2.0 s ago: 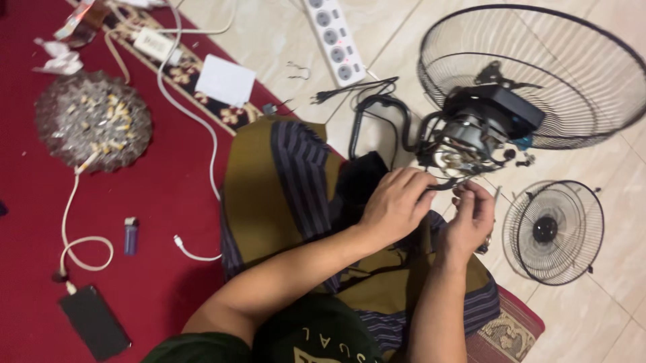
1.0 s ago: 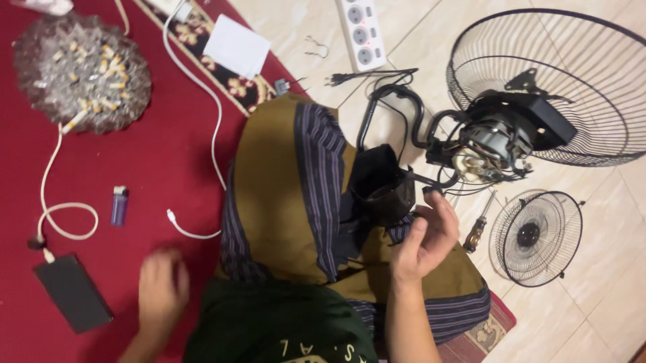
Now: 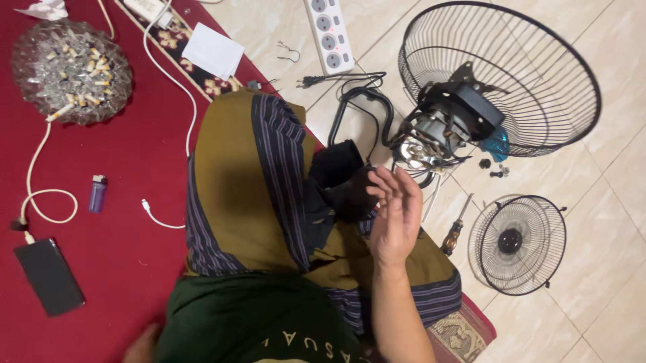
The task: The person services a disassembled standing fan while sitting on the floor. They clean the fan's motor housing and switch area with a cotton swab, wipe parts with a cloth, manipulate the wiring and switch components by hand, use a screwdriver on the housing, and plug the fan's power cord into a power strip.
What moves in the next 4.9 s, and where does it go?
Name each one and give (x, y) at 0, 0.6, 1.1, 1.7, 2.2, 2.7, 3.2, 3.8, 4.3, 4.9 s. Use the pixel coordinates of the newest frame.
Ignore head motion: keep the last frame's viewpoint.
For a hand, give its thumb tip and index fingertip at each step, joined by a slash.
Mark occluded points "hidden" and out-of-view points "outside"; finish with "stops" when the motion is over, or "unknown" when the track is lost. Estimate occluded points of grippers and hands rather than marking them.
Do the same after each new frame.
black fan body with motor and rear guard: (464, 106) (464, 106) (464, 106) (464, 106) (464, 106) (464, 106) (464, 106) (464, 106) (464, 106) (364, 109)
black plastic motor cover: (345, 182) (345, 182) (325, 195) (297, 189) (283, 180) (268, 156) stops
purple cloth: hidden hidden outside outside outside outside outside outside (432, 258) (448, 163)
left hand: (180, 335)/(180, 314) (180, 177)/(167, 158) (345, 225)/(343, 194) (294, 224)/(293, 209) (306, 217)/(306, 200) (345, 353)/(357, 353) outside outside/(323, 345) (360, 233)/(376, 219) (406, 163)/(412, 151)
right hand: (396, 197)/(400, 169) (404, 225)/(398, 199) (425, 299)/(423, 273) (411, 299)/(422, 290) (342, 312)/(353, 302) outside outside outside (406, 251)/(411, 243) (410, 177)/(419, 163)

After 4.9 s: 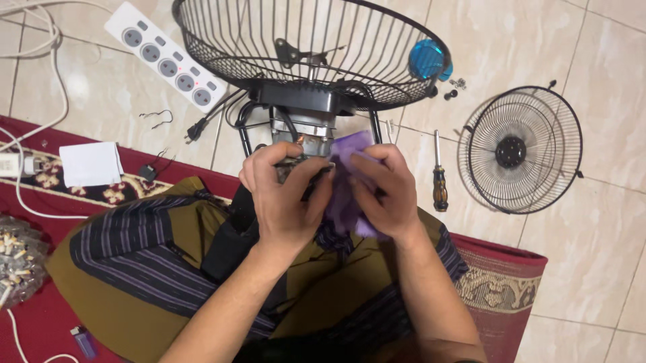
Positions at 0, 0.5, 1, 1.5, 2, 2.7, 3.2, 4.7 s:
black fan body with motor and rear guard: (301, 98) (294, 88) (278, 73) (276, 82) (275, 92) (272, 92) (273, 95) (266, 104)
purple cloth: (348, 182) (325, 121) (280, 103) (291, 129) (301, 151) (307, 150) (311, 149) (307, 157)
left hand: (329, 177)/(322, 161) (297, 162)/(285, 150) (272, 145)/(254, 128) (272, 162)/(255, 147) (273, 176)/(254, 165) (270, 176)/(250, 166) (273, 178)/(253, 170) (264, 192)/(244, 186)
right hand: (357, 180)/(353, 159) (325, 157)/(303, 136) (292, 137)/(259, 105) (300, 156)/(271, 126) (314, 173)/(283, 149) (315, 172)/(291, 149) (317, 167)/(297, 147) (298, 185)/(276, 166)

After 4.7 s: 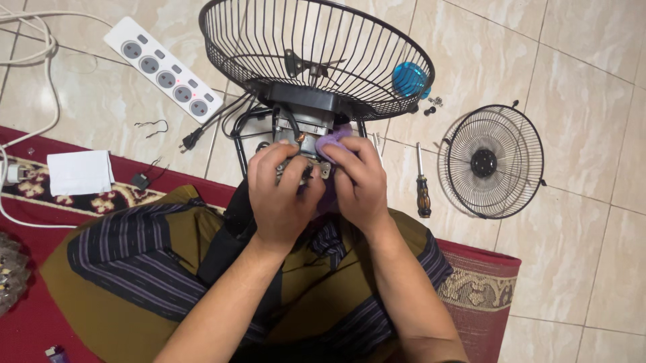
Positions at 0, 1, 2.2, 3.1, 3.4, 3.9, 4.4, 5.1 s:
black fan body with motor and rear guard: (306, 99) (310, 157) (219, 195) (201, 136) (214, 130) (225, 130) (181, 143) (158, 148)
purple cloth: (332, 149) (496, 314) (449, 293) stops
left hand: (317, 168)/(306, 159) (303, 240)/(287, 225) (200, 240)/(197, 239) (181, 222)/(187, 205) (193, 220)/(200, 202) (199, 226)/(212, 212) (157, 236)/(159, 229) (136, 246)/(157, 238)
right hand: (343, 164)/(328, 146) (528, 297)/(538, 282) (287, 272)/(291, 260) (211, 243)/(211, 240) (231, 232)/(227, 223) (217, 231)/(225, 222) (212, 270)/(213, 261) (184, 262)/(189, 251)

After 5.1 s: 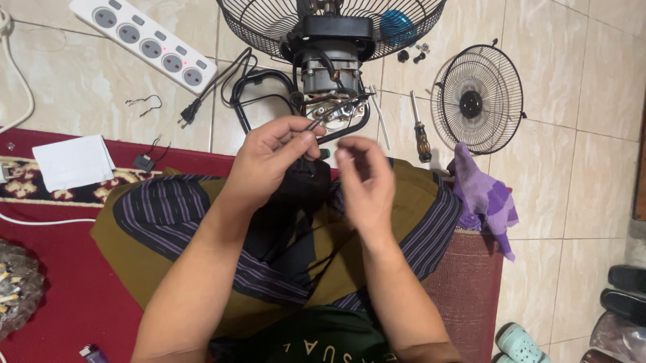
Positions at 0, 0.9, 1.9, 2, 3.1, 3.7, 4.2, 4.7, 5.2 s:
black fan body with motor and rear guard: (333, 35) (330, 31) (320, 29) (318, 26) (328, 26) (331, 28) (330, 26) (328, 29) (331, 33)
left hand: (309, 137)/(320, 132) (306, 132)/(318, 125) (283, 114)/(296, 106) (279, 111)/(291, 105) (294, 117)/(303, 115) (293, 120)/(303, 117) (292, 119)/(302, 114) (291, 122)/(294, 113) (286, 118)/(287, 105)
right hand: (341, 154)/(343, 143) (370, 85)/(368, 75) (355, 56)/(353, 45) (355, 62)/(354, 46) (372, 293)/(383, 291) unknown

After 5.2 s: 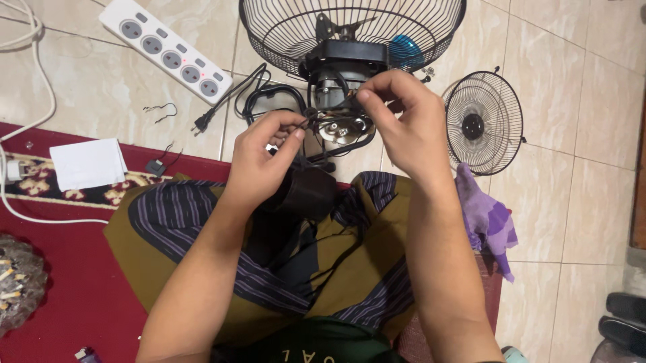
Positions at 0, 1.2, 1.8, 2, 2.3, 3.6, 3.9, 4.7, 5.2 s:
black fan body with motor and rear guard: (346, 58) (348, 56) (340, 47) (337, 45) (338, 41) stops
left hand: (300, 133)/(301, 121) (339, 177)/(345, 160) (331, 84)/(324, 64) (335, 78)/(328, 60) (330, 56)/(324, 47) (339, 54)/(330, 39) (340, 57)/(332, 44) (339, 57)/(329, 45) (332, 50)/(330, 37)
right hand: (363, 94)/(366, 92) (361, 83)/(364, 81) (353, 70)/(357, 67) (349, 66)/(350, 61) (351, 57)/(349, 49) (350, 57)/(352, 49) (353, 57)/(354, 51) (351, 57)/(352, 51) (347, 48)/(347, 37)

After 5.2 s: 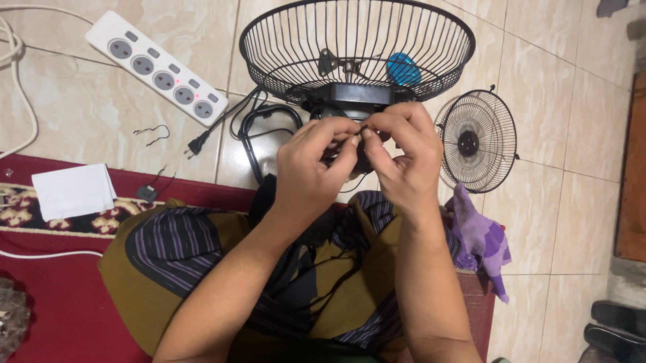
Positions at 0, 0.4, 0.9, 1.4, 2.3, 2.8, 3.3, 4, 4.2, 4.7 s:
black fan body with motor and rear guard: (351, 96) (351, 97) (353, 105) (359, 118) (359, 118) (360, 117) (357, 116) (358, 109) (359, 103) (359, 94)
left hand: (354, 137)/(353, 126) (354, 144)/(352, 130) (357, 162)/(356, 147) (303, 184)/(302, 176) (358, 242)/(351, 234) (352, 220)/(349, 216) (339, 203)/(335, 198) (355, 189)/(356, 185) (363, 176)/(372, 177) (371, 154)/(383, 145)
right hand: (369, 132)/(370, 124) (376, 140)/(373, 126) (368, 157)/(374, 152) (431, 212)/(431, 205) (404, 224)/(409, 214) (389, 206)/(396, 196) (368, 195)/(382, 202) (449, 151)/(452, 148) (440, 113)/(444, 104) (428, 73)/(431, 71)

